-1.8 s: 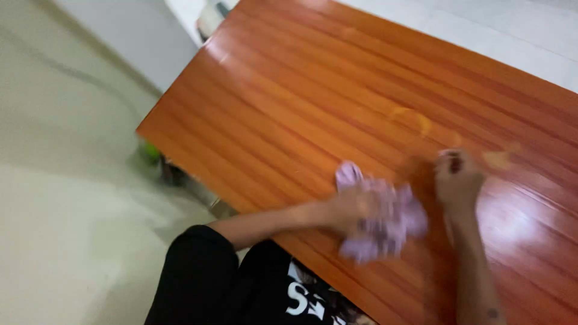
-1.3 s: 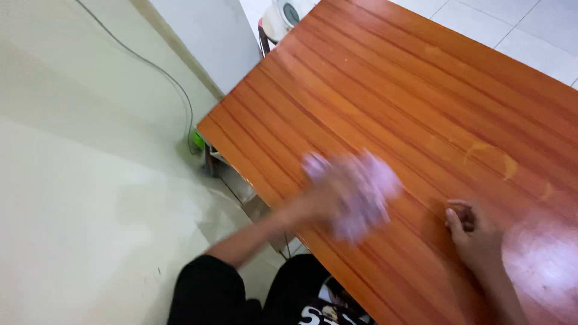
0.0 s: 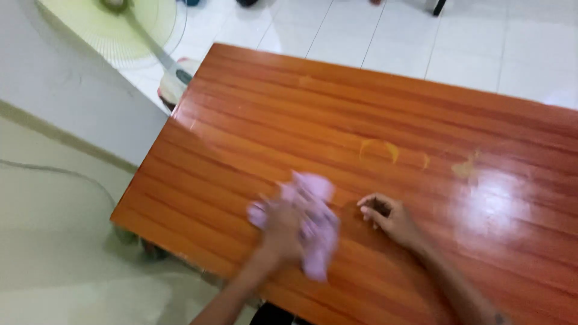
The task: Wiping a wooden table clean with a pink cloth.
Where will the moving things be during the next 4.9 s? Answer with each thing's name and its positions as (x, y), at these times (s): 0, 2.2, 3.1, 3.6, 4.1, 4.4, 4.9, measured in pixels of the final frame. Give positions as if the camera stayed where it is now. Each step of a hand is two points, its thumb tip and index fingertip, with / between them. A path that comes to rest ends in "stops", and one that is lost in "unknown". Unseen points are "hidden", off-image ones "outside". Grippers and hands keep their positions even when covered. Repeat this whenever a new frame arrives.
pink cloth: (302, 219) (342, 249) (329, 255) (387, 291) (222, 190) (306, 211) (323, 233)
left hand: (322, 242)/(302, 217) (331, 267)/(347, 239) (325, 272)/(340, 244) (383, 322)/(398, 289) (244, 197)/(232, 173) (313, 233)/(313, 198) (326, 256)/(338, 227)
right hand: (364, 209)/(361, 205) (382, 189)/(376, 189) (380, 193)/(374, 193) (378, 185)/(373, 185) (397, 178)/(390, 179) (398, 183)/(388, 182) (424, 179)/(408, 178)

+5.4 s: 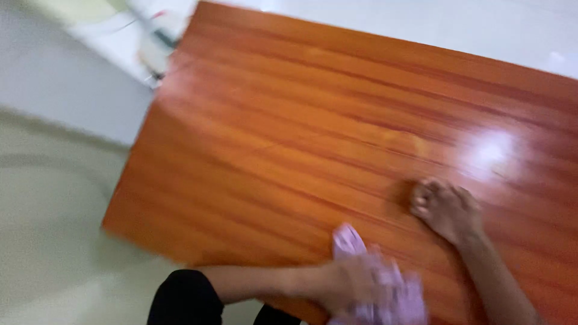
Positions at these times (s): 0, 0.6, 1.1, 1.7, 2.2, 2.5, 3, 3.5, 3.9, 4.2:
pink cloth: (379, 284) (268, 185) (316, 140) (469, 224) outside (568, 201) (555, 204) (477, 185) (455, 257) (422, 185)
left hand: (352, 304)/(387, 284) (284, 203)/(276, 176) (330, 156)/(320, 127) (465, 249)/(492, 224) outside (544, 235)/outside (534, 234)/(569, 215) (473, 221)/(478, 196) (442, 279)/(471, 258) (419, 207)/(433, 175)
right hand: (454, 186)/(425, 185) (436, 191)/(416, 190) (426, 200)/(410, 196) outside outside outside outside (547, 253)/(507, 242) (561, 238)/(543, 229) (546, 237)/(540, 241)

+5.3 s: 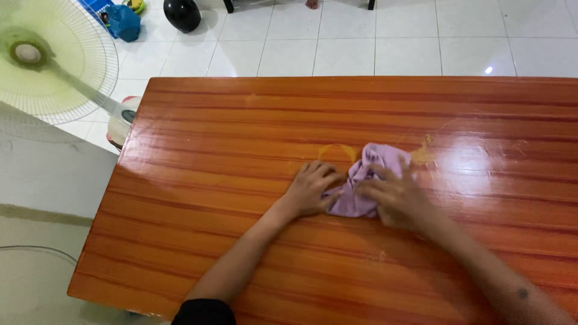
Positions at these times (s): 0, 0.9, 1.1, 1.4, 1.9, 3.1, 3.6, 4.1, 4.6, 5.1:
pink cloth: (370, 179) (346, 218) (383, 169) (337, 221) (354, 200) (387, 163) (382, 160) (367, 197) (416, 213) (424, 195)
left hand: (344, 193)/(342, 177) (327, 164)/(334, 161) (328, 165)/(335, 162) (326, 166)/(331, 162) (328, 164)/(333, 162) (224, 278)/(225, 272) unknown
right hand: (381, 204)/(357, 189) (322, 233)/(320, 211) (352, 185)/(357, 162) (316, 238)/(313, 216) (328, 216)/(325, 192) (359, 171)/(363, 150) (358, 168)/(361, 146) (342, 207)/(343, 191) (384, 219)/(387, 213) (395, 201)/(402, 185)

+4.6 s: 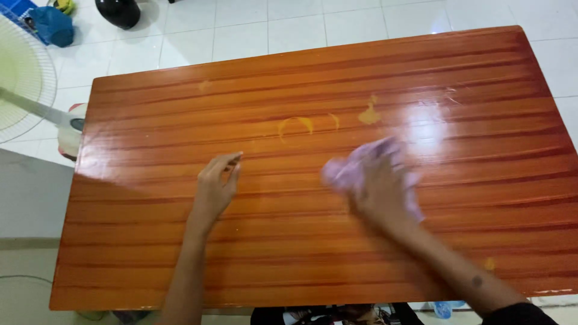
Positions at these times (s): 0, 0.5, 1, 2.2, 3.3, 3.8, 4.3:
pink cloth: (375, 175) (382, 161) (356, 136) (401, 149) (338, 186) (314, 231) (329, 240)
left hand: (239, 164)/(241, 153) (229, 150)/(233, 143) (232, 139)/(233, 144) (239, 137)/(234, 142) (238, 135)/(235, 143) (238, 137)/(234, 141) (239, 133)/(234, 138)
right hand: (348, 186)/(350, 180) (358, 170)/(363, 154) (332, 149)/(337, 128) (430, 139)/(457, 141) (326, 209)/(336, 168) (304, 275)/(282, 241) (335, 282)/(320, 261)

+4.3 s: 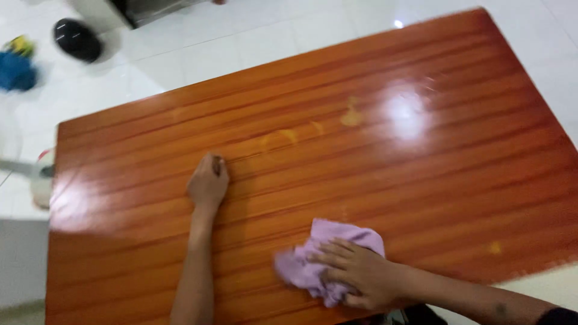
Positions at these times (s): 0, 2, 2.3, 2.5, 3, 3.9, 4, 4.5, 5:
pink cloth: (331, 259) (318, 223) (303, 165) (265, 236) (243, 221) (270, 154) (261, 194) (262, 160) (257, 174)
left hand: (222, 161)/(217, 167) (262, 151)/(265, 151) (180, 186)/(183, 184) (182, 187)/(184, 184) (183, 189)/(185, 186) (183, 182)/(190, 185) (184, 183)/(191, 184) (193, 185)/(190, 184) (189, 187)/(182, 179)
right hand: (343, 303)/(325, 283) (327, 255)/(296, 229) (322, 205)/(284, 195) (279, 273)/(250, 249) (252, 252)/(235, 236) (263, 188)/(257, 164) (260, 225)/(247, 202) (260, 184)/(250, 164) (257, 216)/(243, 189)

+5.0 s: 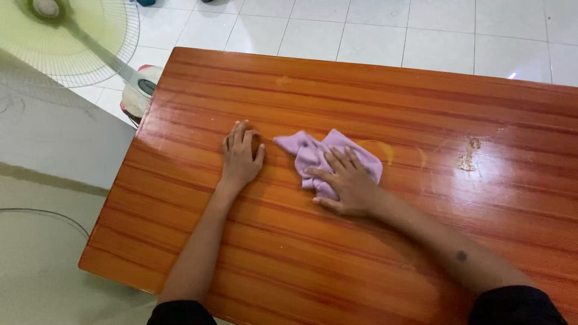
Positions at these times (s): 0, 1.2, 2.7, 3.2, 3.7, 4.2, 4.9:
pink cloth: (332, 162) (330, 163) (310, 199) (317, 193) (417, 221) (438, 229) (360, 287)
right hand: (316, 202)/(312, 170) (317, 191)/(313, 167) (300, 225)/(293, 197) (308, 218)/(302, 196) (390, 240)/(398, 212) (426, 248)/(433, 226) (377, 289)/(354, 265)

